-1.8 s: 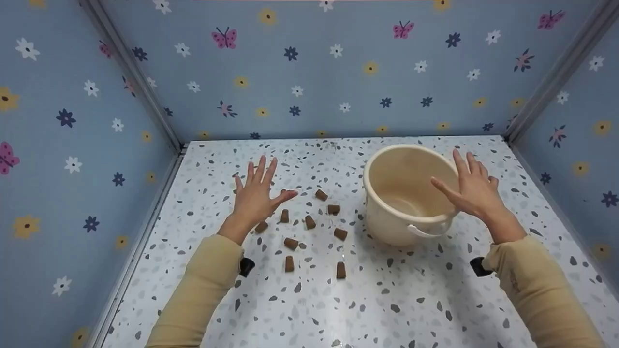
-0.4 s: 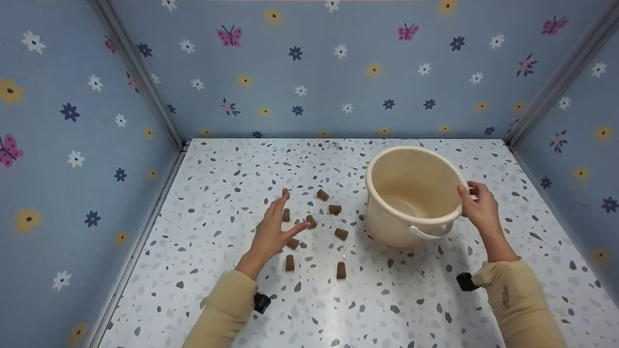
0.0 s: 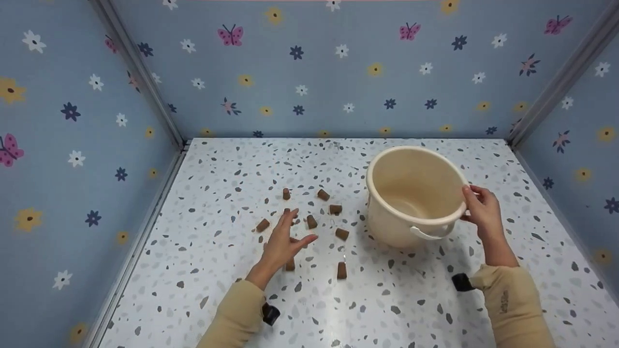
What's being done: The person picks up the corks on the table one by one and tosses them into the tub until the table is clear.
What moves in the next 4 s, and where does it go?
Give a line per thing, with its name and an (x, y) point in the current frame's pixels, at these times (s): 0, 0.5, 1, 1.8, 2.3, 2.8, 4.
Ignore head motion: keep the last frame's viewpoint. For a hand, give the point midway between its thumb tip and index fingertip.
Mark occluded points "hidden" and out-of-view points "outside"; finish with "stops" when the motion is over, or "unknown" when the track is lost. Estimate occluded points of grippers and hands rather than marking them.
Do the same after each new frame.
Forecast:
brown cork: (341, 271) (341, 271) (341, 271) (341, 271) (342, 270) (343, 269) (352, 228)
left hand: (300, 218) (315, 234) (327, 250) (333, 262) (335, 265) (335, 264) (346, 224)

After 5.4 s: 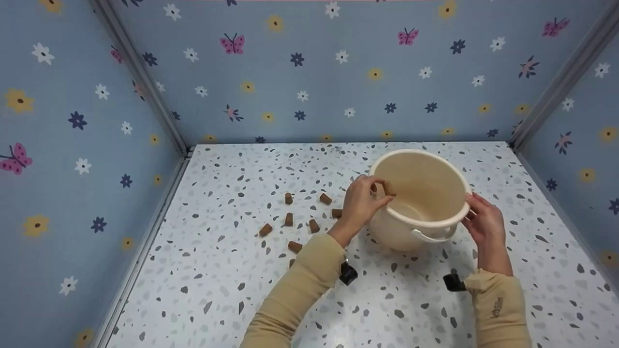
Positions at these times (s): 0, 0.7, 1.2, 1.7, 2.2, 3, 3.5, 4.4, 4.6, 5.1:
brown cork: (389, 189) (402, 205) stops
left hand: (383, 186) (378, 177) (366, 178) (343, 193) (323, 205) (301, 234) (295, 252) (288, 264) (289, 264) (294, 263)

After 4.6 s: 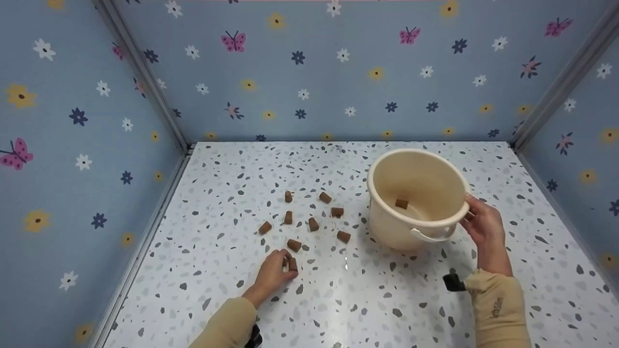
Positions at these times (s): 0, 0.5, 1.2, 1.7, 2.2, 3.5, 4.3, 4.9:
brown cork: (292, 264) (298, 263) (313, 257) (326, 250) (342, 236) (391, 200) hidden hidden
left hand: (288, 262) (293, 261) (309, 254) (321, 247) (338, 233) (387, 199) (396, 183) (386, 180)

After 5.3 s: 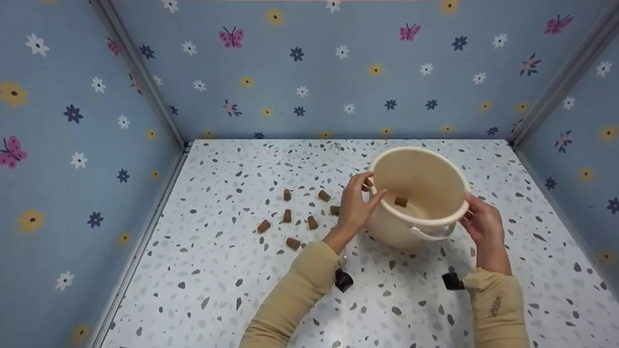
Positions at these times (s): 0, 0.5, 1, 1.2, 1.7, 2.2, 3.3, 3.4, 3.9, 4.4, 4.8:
brown cork: (344, 236) (344, 236) (344, 236) (344, 236) (344, 236) (342, 234) (340, 234) (339, 233) (340, 222) (346, 210) (359, 199)
left hand: (373, 177) (355, 185) (345, 202) (341, 209) (336, 221) (336, 228) (337, 230) (337, 229) (336, 218) (344, 205) (355, 193)

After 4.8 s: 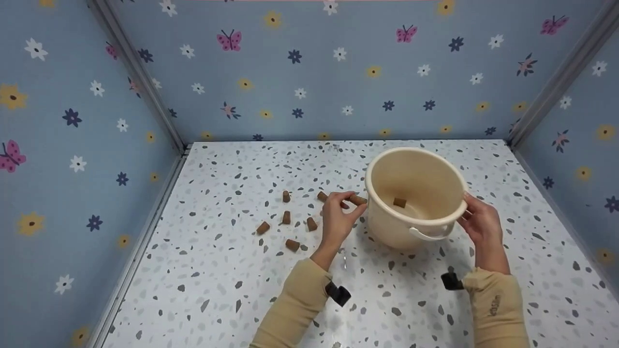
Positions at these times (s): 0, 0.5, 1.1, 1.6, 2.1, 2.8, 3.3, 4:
brown cork: (358, 200) (376, 190) (397, 186) (410, 201) (422, 216) stops
left hand: (354, 194) (373, 183) (393, 181) (401, 182) (395, 179) (372, 183) (343, 189) (308, 207)

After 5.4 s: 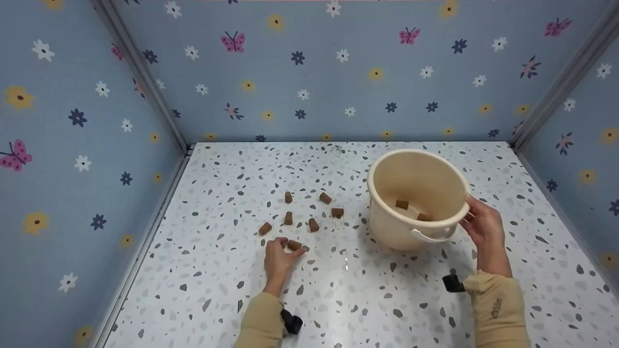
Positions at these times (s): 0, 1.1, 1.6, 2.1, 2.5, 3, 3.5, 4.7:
brown cork: (294, 246) (294, 244) (300, 234) (313, 223) (325, 214) (346, 201) (365, 189) hidden
left hand: (289, 242) (290, 241) (295, 232) (307, 219) (319, 210) (340, 197) (360, 187) (390, 177)

